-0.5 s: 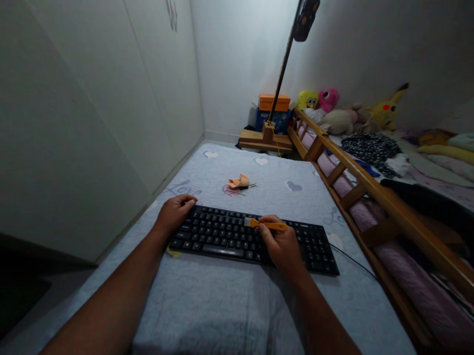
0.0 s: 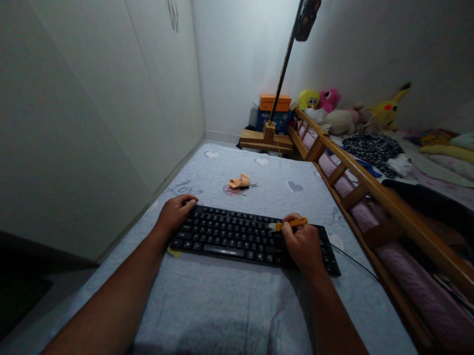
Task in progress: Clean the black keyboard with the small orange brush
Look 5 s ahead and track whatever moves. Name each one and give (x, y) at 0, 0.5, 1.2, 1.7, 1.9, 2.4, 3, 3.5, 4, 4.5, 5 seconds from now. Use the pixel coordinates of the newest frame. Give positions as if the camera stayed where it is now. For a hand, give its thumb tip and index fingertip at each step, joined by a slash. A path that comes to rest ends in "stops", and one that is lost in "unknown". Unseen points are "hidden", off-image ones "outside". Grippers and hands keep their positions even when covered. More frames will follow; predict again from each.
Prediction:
small orange brush: (288, 224) (295, 224) (285, 228) (280, 227) (286, 228) (278, 231) (273, 231) (279, 243) (274, 231) (280, 242) (280, 229)
right hand: (286, 221)/(282, 227) (293, 221)/(290, 227) (282, 225)/(279, 232) (276, 224)/(274, 231) (280, 223)/(278, 232) (273, 231)/(268, 233) (269, 231)/(264, 233) (273, 239)/(271, 248) (270, 231)/(264, 232) (274, 241)/(275, 252) (274, 228)/(269, 232)

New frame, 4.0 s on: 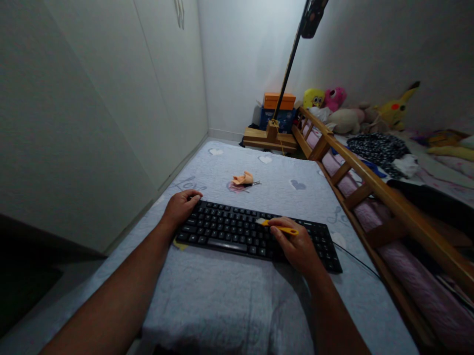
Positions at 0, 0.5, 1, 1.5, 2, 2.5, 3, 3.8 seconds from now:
small orange brush: (277, 227) (283, 238) (283, 226) (282, 238) (282, 225) (278, 235) (276, 225) (276, 231)
right hand: (273, 227)/(267, 228) (277, 236)/(277, 247) (277, 224)/(272, 228) (276, 236)/(278, 247) (277, 225)/(271, 226) (273, 230)/(271, 240) (271, 224)/(265, 225) (271, 228)/(267, 235)

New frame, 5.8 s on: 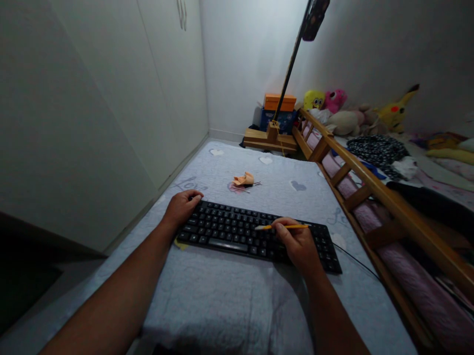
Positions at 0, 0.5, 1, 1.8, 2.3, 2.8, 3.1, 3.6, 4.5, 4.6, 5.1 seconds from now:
small orange brush: (282, 227) (279, 237) (283, 224) (282, 227) (285, 233) (286, 232) (287, 224) (288, 239) (294, 233) (295, 228) (293, 234)
right hand: (276, 224)/(272, 230) (274, 233)/(273, 243) (278, 222)/(273, 226) (277, 224)/(274, 232) (281, 228)/(280, 238) (282, 225)/(280, 236) (282, 221)/(277, 227) (282, 231)/(284, 244) (290, 227)/(287, 238) (290, 225)/(285, 231) (288, 229)/(287, 243)

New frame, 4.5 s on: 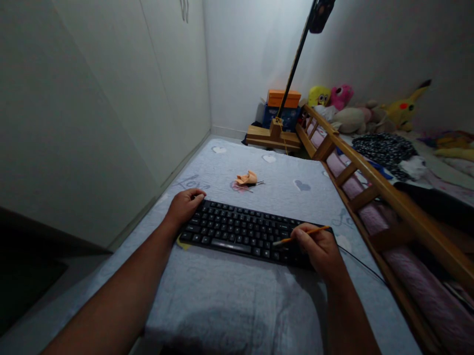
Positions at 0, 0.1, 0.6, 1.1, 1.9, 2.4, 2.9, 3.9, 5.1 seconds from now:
small orange brush: (300, 236) (300, 230) (299, 237) (299, 237) (303, 241) (304, 228) (307, 234) (308, 237) (311, 241)
right hand: (295, 229)/(292, 240) (295, 227)/(290, 233) (293, 231)/(292, 246) (292, 233)/(289, 243) (296, 236)/(294, 247) (297, 227)/(292, 229) (302, 228)/(298, 237) (302, 232)/(299, 243) (303, 239)/(300, 245)

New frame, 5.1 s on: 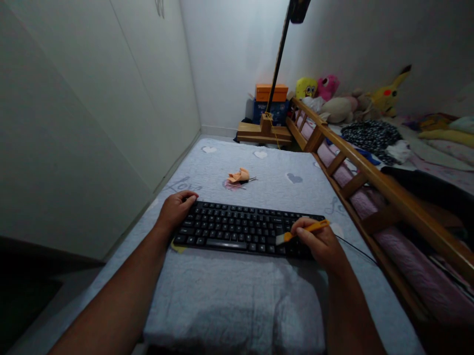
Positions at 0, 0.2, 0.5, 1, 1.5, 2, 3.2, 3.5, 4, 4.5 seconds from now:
small orange brush: (303, 231) (295, 234) (308, 233) (303, 243) (295, 238) (299, 230) (282, 205) (297, 205) (282, 205) (286, 203)
right hand: (295, 230)/(293, 236) (291, 233)/(289, 241) (301, 232)/(299, 239) (295, 242)/(298, 251) (287, 237)/(290, 246) (292, 229)/(291, 236) (278, 203)/(278, 207) (294, 202)/(293, 207) (278, 202)/(276, 206) (282, 200)/(279, 204)

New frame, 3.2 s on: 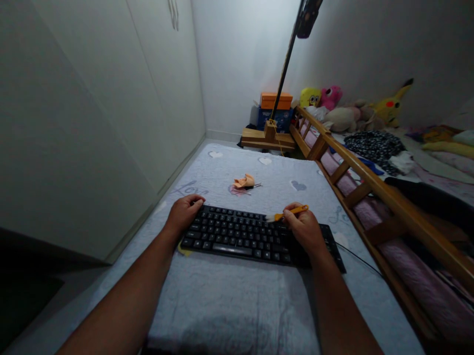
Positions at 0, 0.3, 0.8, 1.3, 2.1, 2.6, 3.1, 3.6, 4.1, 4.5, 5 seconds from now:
small orange brush: (287, 213) (302, 214) (288, 213) (291, 211) (291, 213) (290, 213) (301, 210) (300, 210) (294, 214) (301, 210) (299, 212)
right hand: (284, 211)/(283, 215) (300, 210)/(298, 215) (285, 210)/(282, 213) (288, 208)/(285, 212) (289, 209)/(286, 214) (288, 209)/(285, 214) (297, 207)/(294, 211) stops

